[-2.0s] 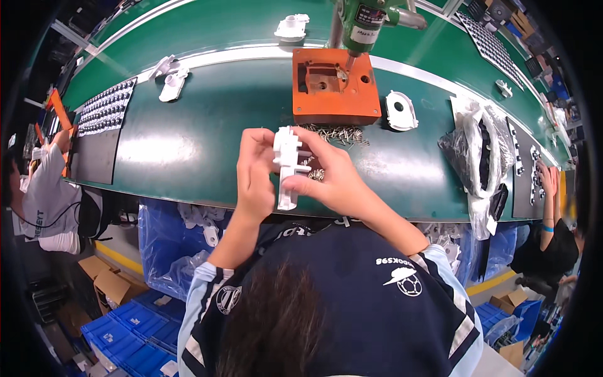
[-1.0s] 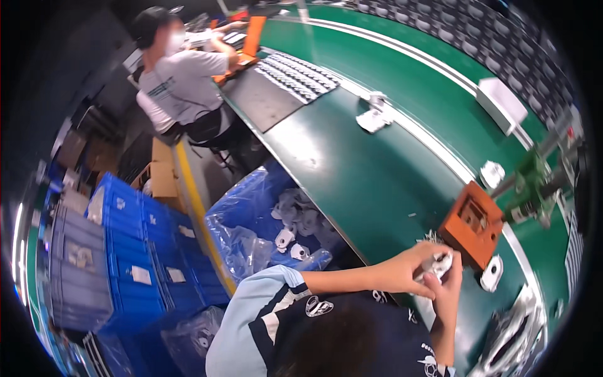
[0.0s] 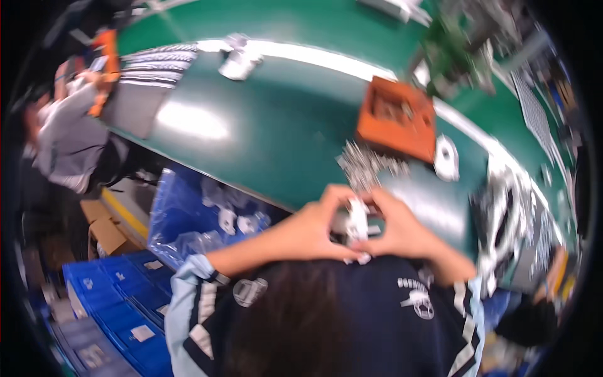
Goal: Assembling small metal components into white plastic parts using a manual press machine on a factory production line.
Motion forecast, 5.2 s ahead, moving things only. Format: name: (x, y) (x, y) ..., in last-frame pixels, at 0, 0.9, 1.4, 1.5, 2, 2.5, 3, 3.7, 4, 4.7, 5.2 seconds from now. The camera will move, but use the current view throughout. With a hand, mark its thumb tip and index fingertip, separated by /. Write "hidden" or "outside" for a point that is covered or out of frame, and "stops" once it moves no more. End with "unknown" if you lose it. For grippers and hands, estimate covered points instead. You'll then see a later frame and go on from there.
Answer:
white plastic housing half with pegs: (360, 224) (362, 233) (364, 197) (360, 195) (346, 214) (354, 214) (352, 217) (343, 237) (345, 235) (344, 244) (348, 232)
white plastic housing half with tube socket: (351, 222) (343, 206) (377, 197) (372, 195) (360, 213) (364, 212) (364, 216) (356, 238) (357, 235) (358, 243) (359, 236)
left hand: (354, 255)/(350, 194) (340, 249)/(357, 185) (341, 180)/(328, 148) (361, 216)/(344, 153) (344, 242)/(351, 192) (354, 248)/(360, 191) (357, 248)/(355, 196) (340, 269)/(350, 214) (341, 270)/(349, 209) (334, 290)/(350, 216) (353, 272)/(355, 206)
right hand: (355, 246)/(356, 200) (406, 187)/(383, 206) (372, 205)/(366, 168) (364, 207)/(371, 168) (350, 234)/(364, 177) (357, 235)/(355, 180) (348, 241)/(353, 194) (348, 259)/(349, 214) (348, 255)/(351, 205) (348, 268)/(351, 214) (347, 268)/(354, 196)

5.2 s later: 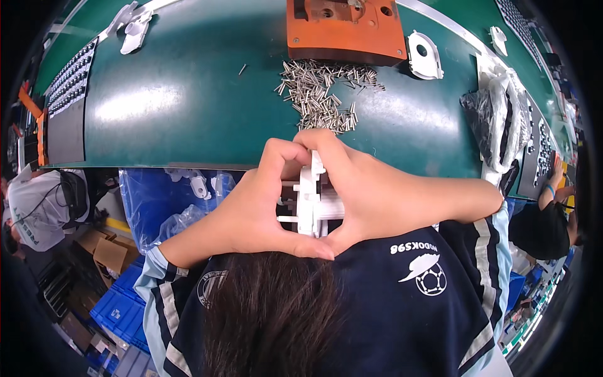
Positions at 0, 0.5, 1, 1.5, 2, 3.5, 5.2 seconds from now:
white plastic housing half with pegs: (304, 201) (306, 218) (308, 215) (306, 214) (311, 197) (312, 208) (308, 205)
white plastic housing half with tube socket: (322, 202) (323, 216) (323, 213) (324, 212) (328, 195) (328, 205) (341, 196)
left hand: (325, 256)/(305, 159) (315, 254)/(310, 188) (321, 255)/(316, 184) (320, 245)/(321, 178) (330, 234)/(318, 166) (329, 235)/(317, 178) (326, 202)/(315, 170)
right hand: (319, 243)/(299, 146) (324, 253)/(301, 168) (322, 251)/(301, 171) (318, 249)/(304, 179) (321, 233)/(306, 153) (323, 244)/(307, 170) (347, 228)/(314, 161)

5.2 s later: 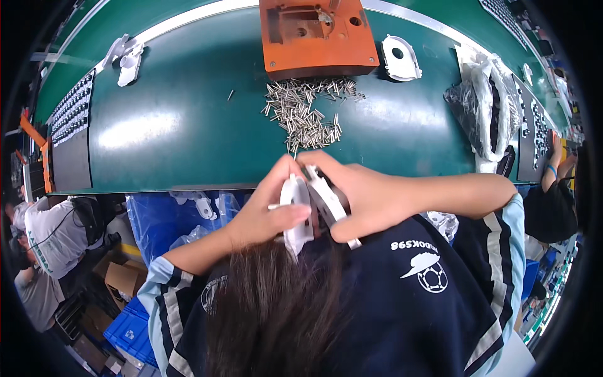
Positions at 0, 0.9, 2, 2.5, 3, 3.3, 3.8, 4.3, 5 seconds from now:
white plastic housing half with pegs: (296, 213) (295, 154) (359, 132) (394, 96) (394, 96) (394, 96) (394, 96) (376, 99) (386, 111)
white plastic housing half with tube socket: (329, 203) (394, 147) (429, 146) (419, 124) (371, 144) (395, 131) (400, 121) (386, 101) (400, 108)
left hand: (312, 209)/(303, 181) (254, 101)/(326, 109) (343, 93)/(362, 102) (414, 143)/(404, 100) (367, 134)/(372, 126) (394, 130)/(395, 119) (397, 118)/(399, 116) (370, 104)/(360, 85) (385, 122)/(375, 84)
right hand: (337, 233)/(302, 173) (438, 126)/(377, 78) (466, 131)/(416, 88) (427, 123)/(438, 87) (431, 109)/(431, 99) (419, 129)/(415, 119) (402, 139)/(421, 106) (391, 106)/(402, 88) (406, 117)/(417, 86)

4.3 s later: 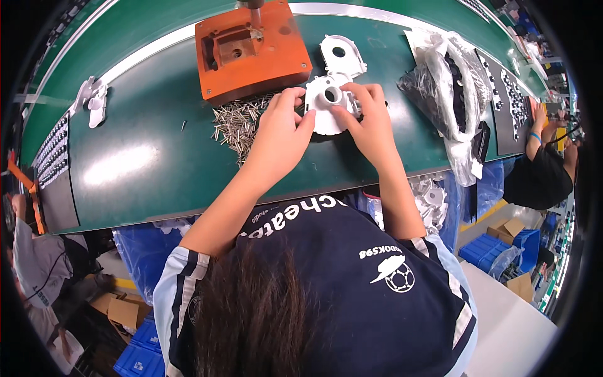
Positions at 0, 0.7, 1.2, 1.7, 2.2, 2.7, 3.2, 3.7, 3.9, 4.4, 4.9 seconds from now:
white plastic housing half with pegs: (315, 106) (314, 117) (259, 137) (231, 95) (235, 47) (236, 47) hidden hidden hidden hidden hidden
white plastic housing half with tube socket: (331, 104) (337, 109) (298, 125) (263, 86) (245, 36) (246, 41) stops
small black plastic gear: (383, 110) (383, 110) (383, 110) (383, 110) (383, 110) (383, 110) (383, 110) (382, 107) (379, 107) (343, 68) (263, 35)
left hand: (312, 111)/(301, 94) (319, 127)/(306, 91) (266, 123)/(266, 102) (237, 70)/(225, 63) (234, 59)/(232, 43) (247, 73)/(236, 52) (263, 90)/(236, 49) stops
right hand: (338, 107)/(346, 87) (346, 116)/(355, 82) (330, 123)/(324, 90) (294, 71)/(288, 72) (265, 26)/(271, 28) (271, 39)/(286, 34) (313, 106)/(313, 101) (388, 112)/(390, 98) (383, 113)/(384, 101) (347, 69)/(345, 66) (270, 30)/(267, 25)

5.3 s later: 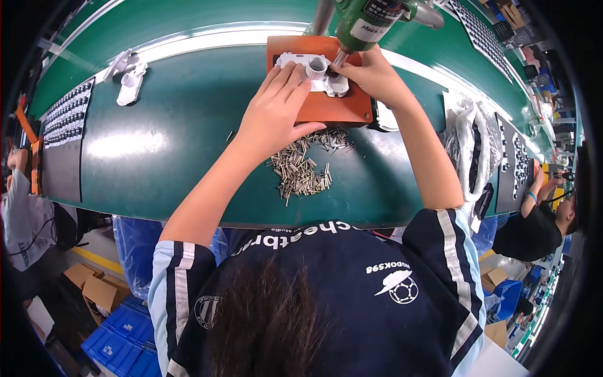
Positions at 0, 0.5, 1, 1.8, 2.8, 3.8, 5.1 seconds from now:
small metal pin: hidden hidden hidden hidden (352, 143) (361, 78) (345, 70)
right hand: (337, 62)/(339, 52) (338, 74)/(343, 64) (339, 68)/(343, 61) (382, 107)/(381, 103) (357, 148)/(357, 143) (373, 77)/(373, 75) (350, 63)/(348, 57)

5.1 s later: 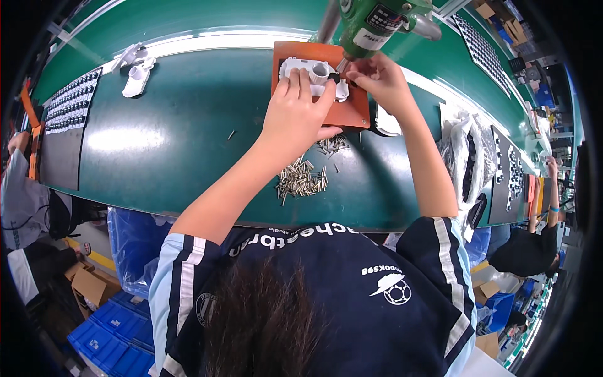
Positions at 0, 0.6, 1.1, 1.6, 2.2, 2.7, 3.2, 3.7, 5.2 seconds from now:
white plastic housing half with tube socket: (318, 75) (316, 75) (316, 76) (316, 75) (310, 75) (309, 71) (316, 84) (315, 72) outside
metal press lever with red knob: hidden hidden hidden hidden (421, 0) (477, 77) (485, 67) (423, 22) outside
white plastic housing half with pegs: (387, 122) (387, 122) (387, 122) (387, 122) (387, 122) (387, 122) (387, 122) (387, 122) (390, 104)
left hand: (332, 128)/(328, 82) (331, 129)/(315, 80) (330, 129)/(314, 80) (330, 128)/(312, 80) (324, 128)/(308, 87) (323, 129)/(303, 86) (315, 75)/(303, 74) (328, 81)/(326, 59) (139, 94)/(127, 91)
right hand: (351, 71)/(348, 66) (337, 73)/(339, 67) (337, 75)/(342, 72) (337, 100)/(335, 76) unknown

